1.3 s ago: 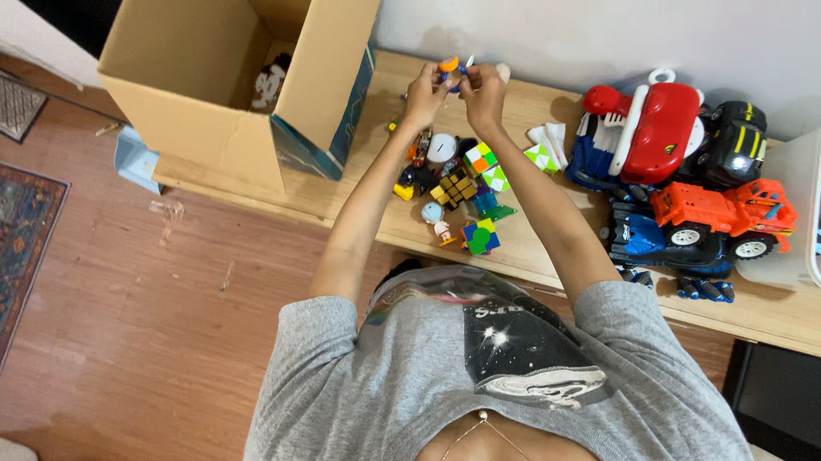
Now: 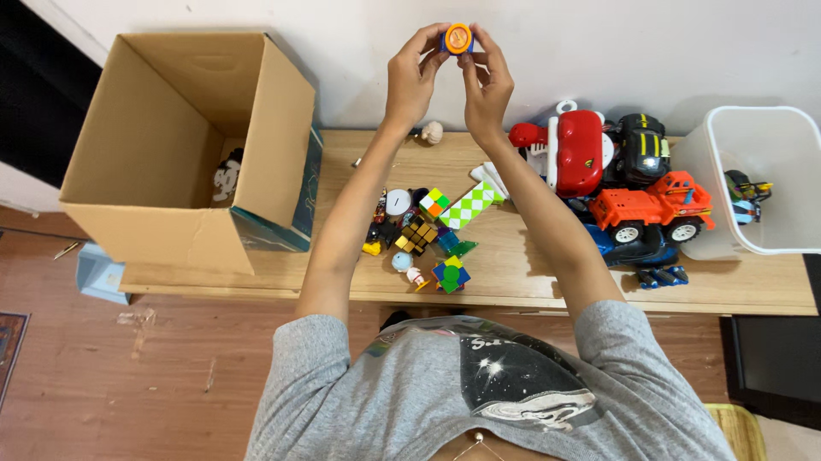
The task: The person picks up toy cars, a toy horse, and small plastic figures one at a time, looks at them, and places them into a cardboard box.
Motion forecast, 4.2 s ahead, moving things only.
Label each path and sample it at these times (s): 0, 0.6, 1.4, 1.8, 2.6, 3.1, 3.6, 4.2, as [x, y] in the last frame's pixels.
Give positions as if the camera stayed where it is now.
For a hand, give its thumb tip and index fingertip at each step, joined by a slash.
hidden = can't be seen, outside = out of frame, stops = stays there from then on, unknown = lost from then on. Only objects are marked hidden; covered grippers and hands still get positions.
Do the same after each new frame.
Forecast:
small blue and orange toy figure: [458, 40] [536, 48] [527, 46] [483, 38] [444, 45] [428, 45] [361, 48] [137, 61]
left hand: [444, 52]/[447, 24] [530, 62]/[527, 32] [527, 66]/[520, 27] [486, 58]/[478, 25] [427, 42]/[439, 28] [421, 52]/[418, 26] [354, 58]/[346, 31] [134, 70]/[105, 43]
right hand: [463, 57]/[481, 23] [519, 68]/[538, 60] [511, 68]/[527, 60] [493, 66]/[507, 50] [465, 48]/[465, 30] [450, 52]/[448, 29] [380, 52]/[372, 33] [165, 61]/[142, 41]

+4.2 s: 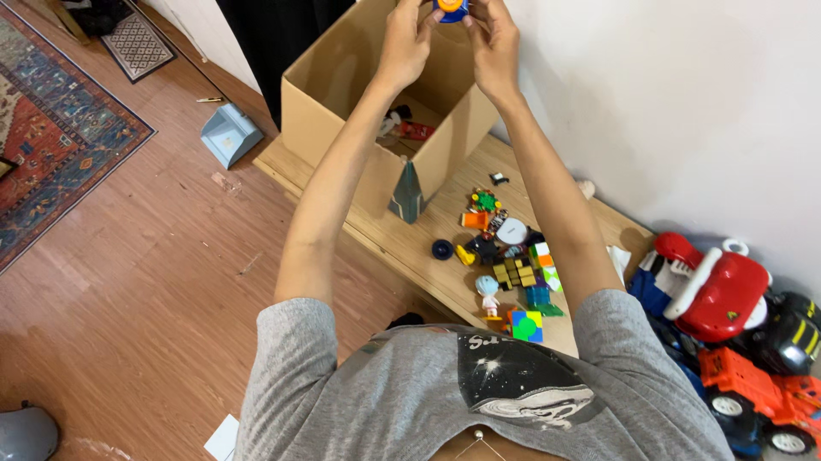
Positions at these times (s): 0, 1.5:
small blue and orange toy figure: [450, 8] [414, 92]
left hand: [441, 13]/outside [408, 88]/[414, 74]
right hand: [468, 19]/outside [427, 87]/[423, 84]

